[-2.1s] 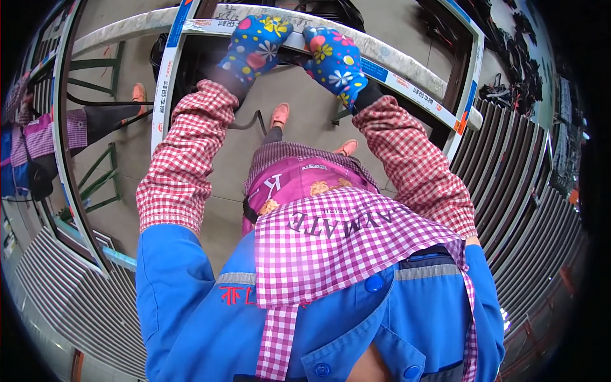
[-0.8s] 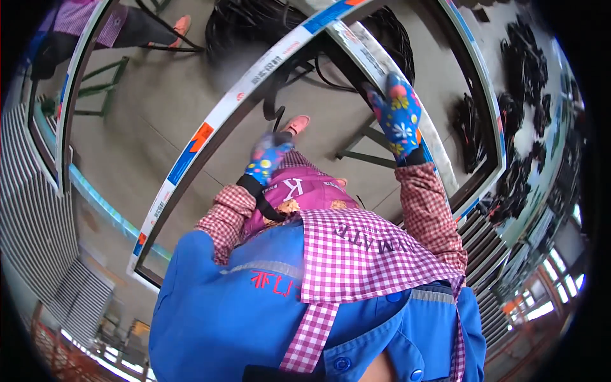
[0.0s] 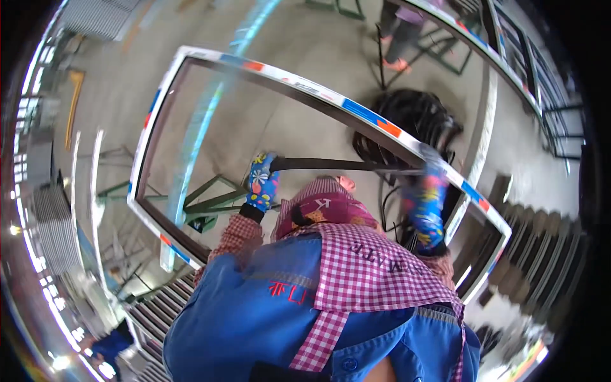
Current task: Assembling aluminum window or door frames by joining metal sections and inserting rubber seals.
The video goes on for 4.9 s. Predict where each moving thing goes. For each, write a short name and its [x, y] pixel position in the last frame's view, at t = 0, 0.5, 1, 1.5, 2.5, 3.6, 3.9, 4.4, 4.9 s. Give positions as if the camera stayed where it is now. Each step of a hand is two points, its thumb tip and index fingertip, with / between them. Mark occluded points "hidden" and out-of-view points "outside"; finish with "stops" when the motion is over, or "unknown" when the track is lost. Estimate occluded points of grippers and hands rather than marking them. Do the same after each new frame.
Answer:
black rubber seal strip: [339, 165] [281, 182] [173, 136] [139, 48] [189, 66] [191, 73] [184, 87] [183, 83] [194, 81]
left hand: [276, 167]/[278, 157] [250, 215]/[244, 212] [171, 145]/[158, 128] [175, 152]/[170, 145] [187, 109]/[190, 104] [186, 99]/[188, 98] [177, 99]/[177, 100] [178, 95]/[182, 96] [181, 83]/[180, 80]
right hand: [403, 177]/[417, 154] [318, 183]/[309, 159] [188, 136]/[176, 119] [139, 28]/[141, 23] [216, 82]/[214, 76] [181, 80]/[184, 79] [186, 77]/[186, 79] [187, 71]/[187, 73] [204, 77]/[207, 74]

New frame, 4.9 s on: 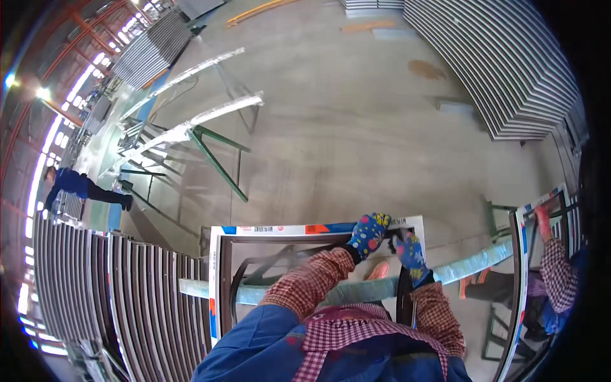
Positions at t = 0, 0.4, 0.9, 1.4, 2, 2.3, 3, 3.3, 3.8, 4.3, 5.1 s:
black rubber seal strip: [390, 235] [400, 229] [412, 229] [416, 240] [412, 241] [415, 242] [413, 245] [416, 245] [415, 250] [412, 240] [414, 251]
left hand: [384, 229]/[386, 222] [393, 230]/[393, 222] [407, 253]/[404, 242] [409, 251]/[410, 251] [411, 258]/[409, 258] [414, 258]/[416, 255] [414, 238]/[431, 230] [416, 238]/[427, 232] [418, 248]/[432, 233] [412, 255]/[415, 256] [414, 243]/[434, 235]
right hand: [398, 240]/[401, 236] [404, 233]/[407, 222] [421, 239]/[438, 223] [419, 269]/[430, 260] [416, 267]/[429, 256] [414, 272]/[430, 257] [417, 250]/[426, 243] [413, 250]/[425, 244] [415, 256]/[426, 254] [417, 255]/[429, 251] [417, 255]/[428, 245]

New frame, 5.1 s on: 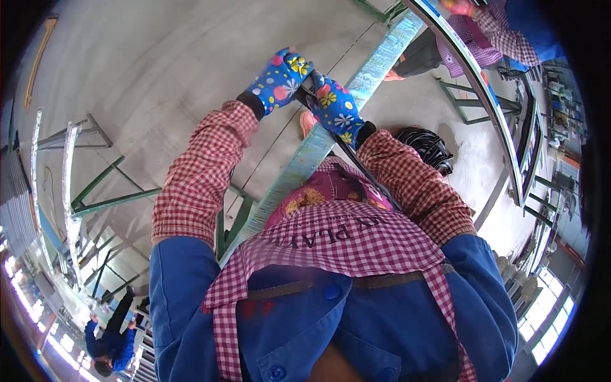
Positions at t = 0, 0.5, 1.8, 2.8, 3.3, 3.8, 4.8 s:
black rubber seal strip: [304, 95] [298, 93] [236, 160] [257, 103] [273, 73] [223, 176] [205, 234]
left hand: [296, 89]/[309, 64] [297, 89]/[310, 64] [293, 85]/[297, 65] [274, 71]/[282, 66] [281, 78]/[271, 57] [283, 74]/[280, 58] [259, 274]/[242, 286]
right hand: [309, 97]/[312, 79] [308, 96]/[315, 80] [300, 91]/[301, 82] [285, 79]/[289, 70] [285, 75]/[284, 57] [273, 74]/[274, 70] [225, 212]/[218, 205]

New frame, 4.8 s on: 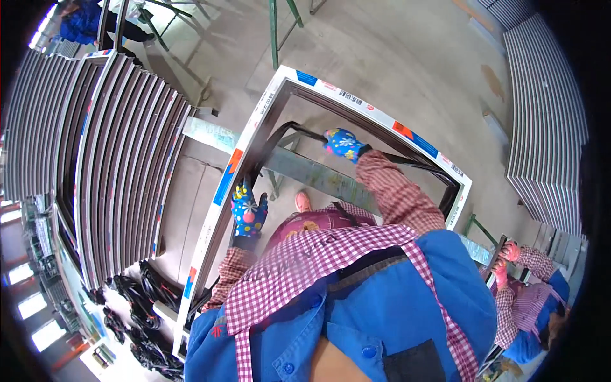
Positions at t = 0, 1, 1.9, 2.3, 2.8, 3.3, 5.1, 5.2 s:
black rubber seal strip: [301, 130] [304, 104] [348, 148] [401, 159] [383, 156] [374, 85] [286, 89] [286, 89]
left hand: [264, 195]/[245, 178] [267, 149]/[269, 162] [254, 132]/[254, 122] [247, 114]/[249, 108] [212, 99]/[214, 94] [189, 95]/[194, 93] [279, 137]/[273, 117] [279, 138]/[273, 119]
right hand: [325, 149]/[327, 140] [322, 126]/[321, 117] [406, 173]/[413, 168] [450, 220]/[462, 217] [464, 247]/[455, 237] [452, 195]/[452, 201] [329, 128]/[324, 114] [330, 127]/[325, 113]

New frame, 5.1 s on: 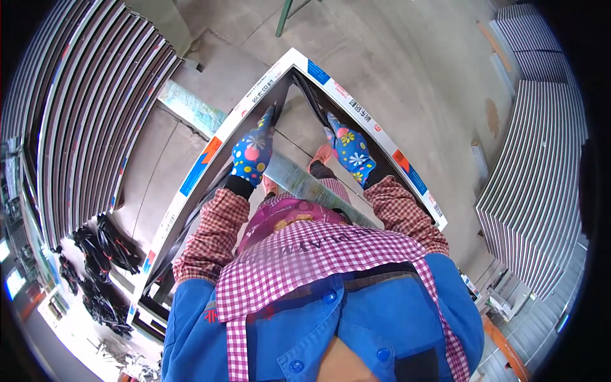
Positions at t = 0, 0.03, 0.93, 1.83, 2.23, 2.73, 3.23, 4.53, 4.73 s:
black rubber seal strip: [294, 76] [293, 76] [277, 96] [272, 97] [275, 95] [317, 125] [310, 117] [313, 88] [321, 99]
left hand: [271, 132]/[270, 108] [270, 132]/[268, 109] [260, 118]/[257, 115] [257, 116]/[244, 92] [261, 105]/[252, 89] [263, 103]/[253, 92] [267, 101]/[254, 88] [320, 97]/[320, 95] [311, 86]/[309, 80]
right hand: [328, 132]/[327, 115] [329, 132]/[328, 115] [276, 84]/[274, 89] [278, 88]/[272, 83] [278, 91]/[275, 85] [274, 88]/[267, 72] [276, 81]/[266, 75] [325, 88]/[326, 72] [328, 91]/[328, 73]

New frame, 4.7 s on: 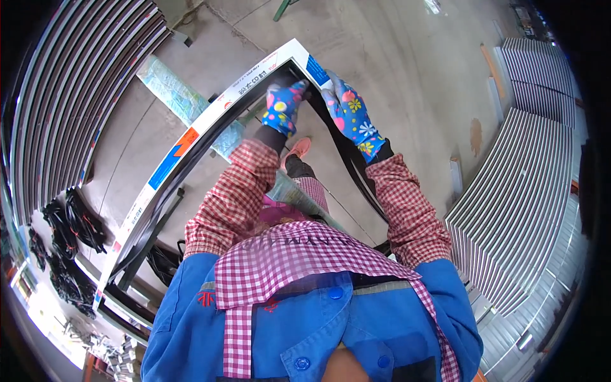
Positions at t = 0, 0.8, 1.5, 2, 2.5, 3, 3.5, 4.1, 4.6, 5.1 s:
black rubber seal strip: [315, 98] [306, 80] [300, 90] [392, 224] [398, 229] [400, 229] [194, 152] [369, 185] [399, 226] [398, 224]
left hand: [307, 83]/[305, 76] [306, 72]/[316, 52] [301, 74]/[312, 62] [294, 71]/[298, 63] [284, 65]/[280, 38] [288, 62]/[279, 45] [273, 67]/[268, 56] [345, 146]/[360, 131] [365, 215]/[367, 207] [377, 206]/[386, 204]
right hand: [325, 93]/[328, 72] [307, 86]/[315, 70] [310, 81]/[315, 72] [300, 77]/[306, 76] [290, 66]/[294, 58] [295, 65]/[298, 55] [285, 65]/[280, 48] [362, 210]/[377, 202] [368, 246]/[385, 247] [366, 242]/[378, 241]

